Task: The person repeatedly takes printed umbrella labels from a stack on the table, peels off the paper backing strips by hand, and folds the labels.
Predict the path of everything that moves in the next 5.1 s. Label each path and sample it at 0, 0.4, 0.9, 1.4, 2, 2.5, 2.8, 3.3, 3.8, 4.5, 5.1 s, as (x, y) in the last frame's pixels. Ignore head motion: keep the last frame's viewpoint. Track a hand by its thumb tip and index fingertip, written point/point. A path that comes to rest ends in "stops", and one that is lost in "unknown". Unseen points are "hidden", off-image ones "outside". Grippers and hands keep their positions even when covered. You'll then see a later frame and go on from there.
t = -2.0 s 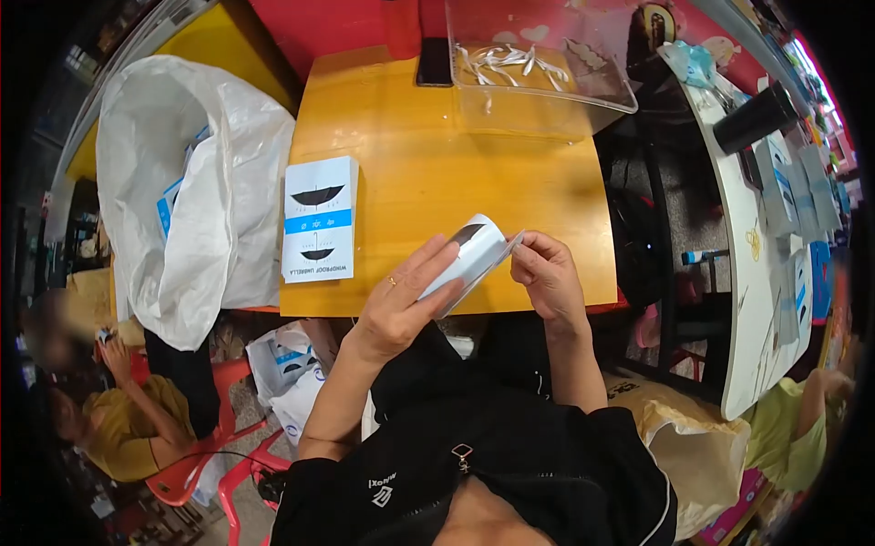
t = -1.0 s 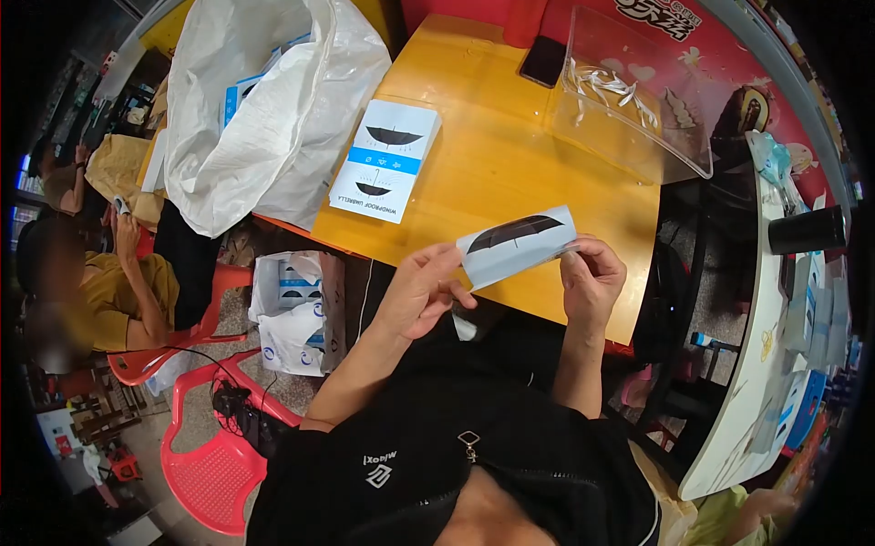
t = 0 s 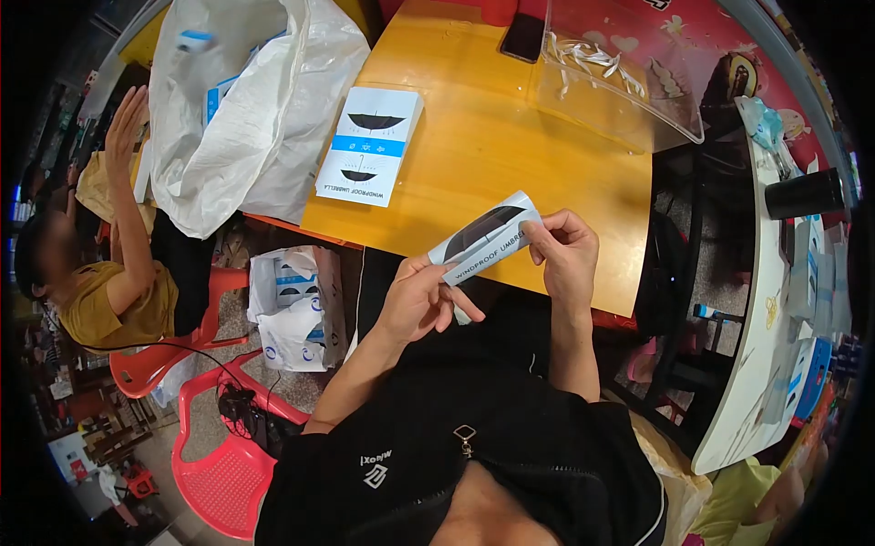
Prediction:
printed umbrella label: (485, 238) (482, 239) (479, 242) (470, 238) (471, 234) (468, 234) (466, 233) (450, 222) (438, 220) (423, 214) (433, 224)
left hand: (443, 262)/(476, 259) (458, 269)/(473, 264) (454, 262)/(470, 258) (441, 252)/(458, 247) (440, 249)/(457, 242) (436, 250)/(455, 242) (437, 254)/(454, 245) (430, 248)/(441, 236) (411, 248)/(416, 229) (404, 246)/(410, 232) (418, 255)/(411, 252)
right hand: (528, 222)/(535, 230) (523, 226)/(532, 233) (523, 232)/(522, 226) (516, 227)/(514, 224) (515, 220)/(514, 216) (514, 223)/(513, 220) (512, 224)/(511, 223) (510, 225)/(515, 207) (804, 399)/(756, 428) (490, 234)/(481, 210) (490, 233)/(489, 226)

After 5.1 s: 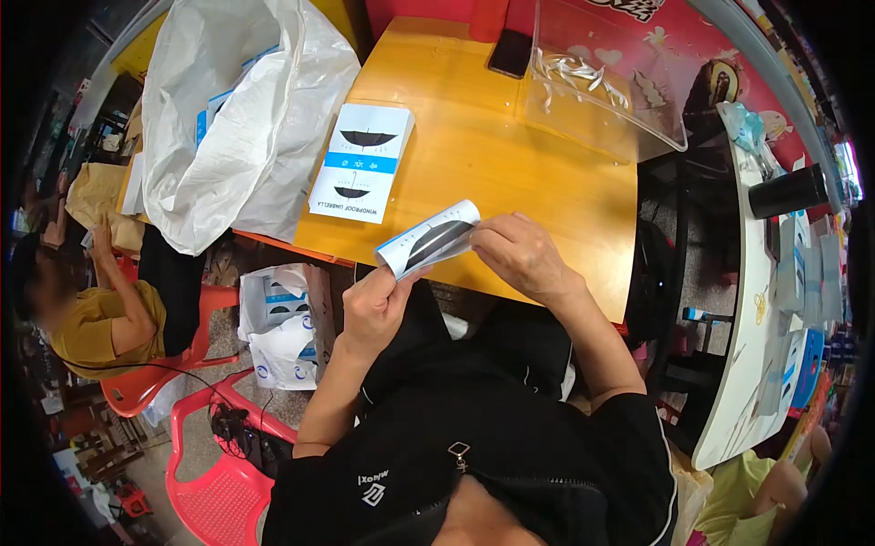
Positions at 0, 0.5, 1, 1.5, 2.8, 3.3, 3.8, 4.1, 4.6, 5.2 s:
printed umbrella label: (429, 239) (430, 240) (438, 248) (443, 252) (433, 223) (420, 228) (433, 227) (432, 230) (424, 231) (443, 236)
left hand: (415, 270)/(409, 268) (417, 276)/(413, 260) (404, 287)/(408, 274) (409, 289)/(410, 284) (406, 260)/(406, 255) (384, 244)/(395, 231) (400, 249)/(413, 233) (399, 251)/(413, 236) (395, 250)/(406, 235) (441, 253)/(439, 242)
right hand: (485, 247)/(484, 240) (485, 242)/(480, 235) (496, 237)/(496, 234) (484, 248)/(484, 243) (540, 254)/(535, 249) (561, 165)/(564, 147) (488, 226)/(493, 227) (489, 224)/(496, 229) (481, 225)/(487, 209) (458, 244)/(467, 234)

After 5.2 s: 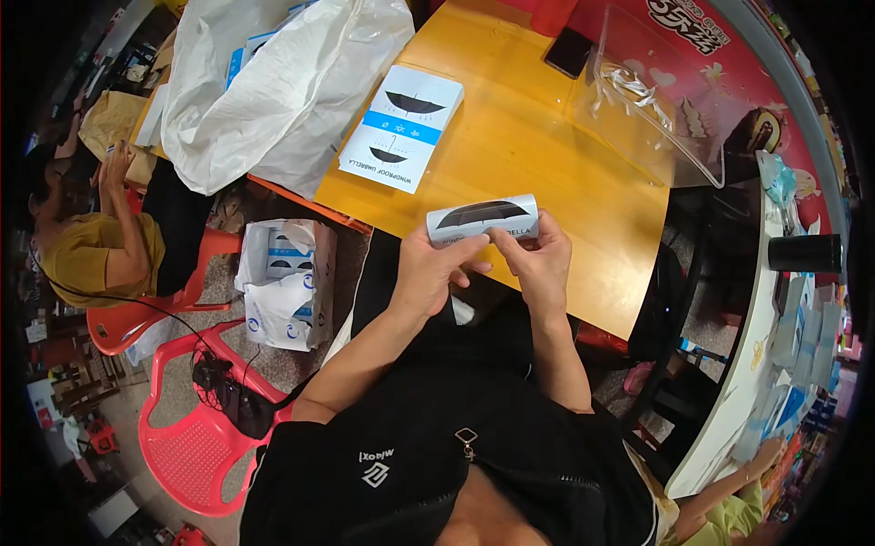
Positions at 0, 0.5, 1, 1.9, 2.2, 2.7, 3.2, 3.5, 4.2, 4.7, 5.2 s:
printed umbrella label: (483, 220) (496, 223) (499, 231) (244, 3) hidden hidden hidden hidden hidden hidden hidden
printed umbrella label: (401, 128) (401, 128) (401, 128) (401, 128) (401, 128) (394, 126) (386, 139) (469, 134) (500, 224) (507, 217) (514, 227)
left hand: (479, 237)/(477, 225) (476, 226)/(483, 228) (456, 234)/(470, 238) (210, 69)/(220, 72) (275, 110)/(264, 70) (125, 519)/(168, 507) (329, 296)/(341, 335) (427, 195)/(451, 182) (463, 223)/(470, 194) (459, 229)/(484, 212) (474, 256)/(483, 253)
right hand: (497, 231)/(507, 223) (543, 214)/(529, 227) (559, 221)/(540, 227) (550, 236)/(536, 242) (410, 215)/(418, 183) (405, 188)/(395, 163) (417, 174)/(415, 166) (533, 185)/(523, 176) (570, 243)/(570, 232) (563, 219)/(560, 216) (556, 213)/(554, 209)

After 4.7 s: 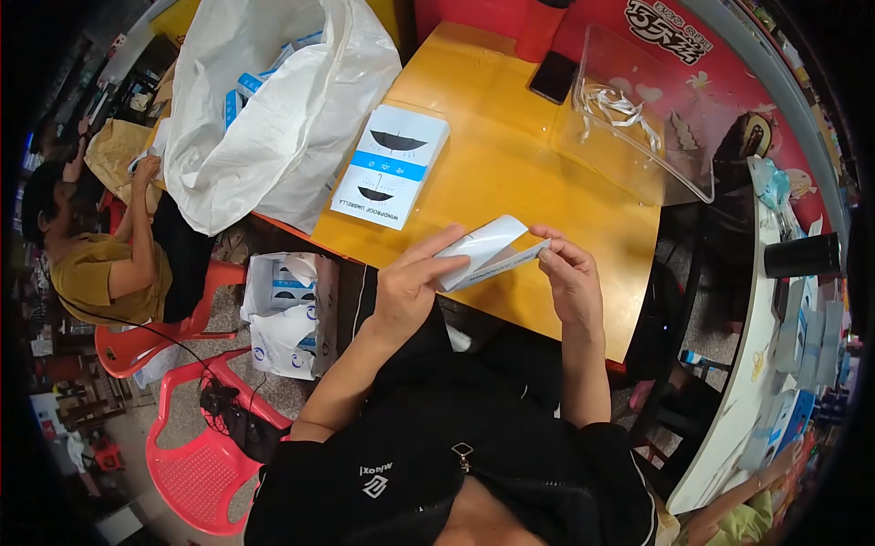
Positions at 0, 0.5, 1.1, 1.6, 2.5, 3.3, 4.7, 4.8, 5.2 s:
printed umbrella label: (489, 254) (496, 263) (503, 259) (500, 269) (490, 266) (487, 268) (455, 257) stops
left hand: (441, 268)/(463, 252) (456, 294)/(463, 292) (466, 279)/(484, 274) (475, 297)/(493, 287) (465, 286)/(473, 273) (461, 281)/(473, 274) (435, 285)/(434, 272) stops
right hand: (544, 253)/(540, 250) (537, 247)/(535, 243) (553, 255)/(553, 248) (544, 256)/(543, 255) (530, 260)/(536, 261) (528, 257)/(527, 255) (504, 265)/(504, 260) stops

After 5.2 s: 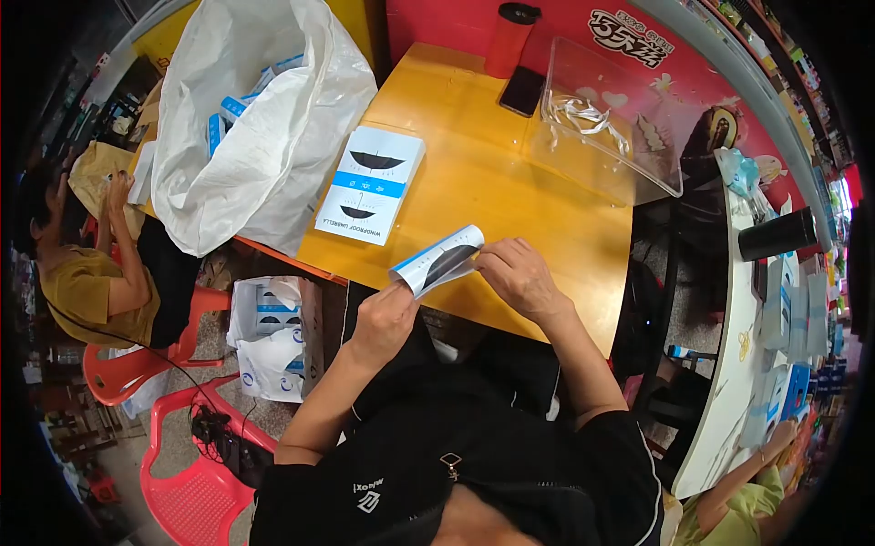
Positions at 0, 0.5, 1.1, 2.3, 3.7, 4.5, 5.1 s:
printed umbrella label: (439, 261) (439, 263) (432, 264) (430, 268) (420, 248) (429, 259) (431, 264)
left hand: (420, 292)/(420, 279) (419, 296)/(419, 287) (400, 299)/(407, 286) (396, 299)/(395, 299) (391, 262)/(402, 253) (399, 276)/(412, 264) (417, 281)/(419, 269)
right hand: (489, 269)/(485, 263) (486, 270)/(485, 265) (497, 258)/(499, 254) (496, 274)/(495, 269) (474, 258)/(482, 243) (479, 252)/(487, 244) (452, 265)/(454, 258)

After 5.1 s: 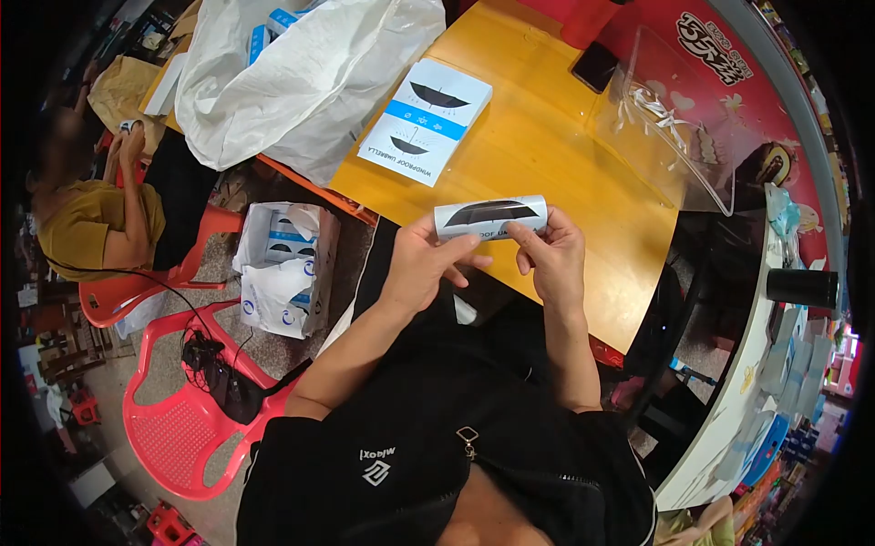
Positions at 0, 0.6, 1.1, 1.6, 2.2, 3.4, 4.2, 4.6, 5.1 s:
printed umbrella label: (491, 218) (490, 216) (501, 217) outside hidden hidden hidden hidden hidden
printed umbrella label: (425, 120) (425, 120) (425, 120) (425, 120) (424, 118) (462, 168) (494, 227) (496, 230) (510, 229)
left hand: (474, 234)/(476, 222) (477, 227)/(477, 219) (455, 232)/(464, 234) (261, 34)/(273, 22) (536, 511)/(572, 478) (413, 184)/(421, 156) (457, 231)/(471, 200) (476, 252)/(482, 245) (456, 244)/(483, 230)
right hand: (514, 225)/(516, 217) (527, 213)/(519, 218) (553, 202)/(533, 210) (574, 198)/(549, 204) (409, 189)/(415, 155) (552, 219)/(534, 196) (561, 247)/(562, 241) (548, 227)/(553, 229) (557, 220)/(561, 221)

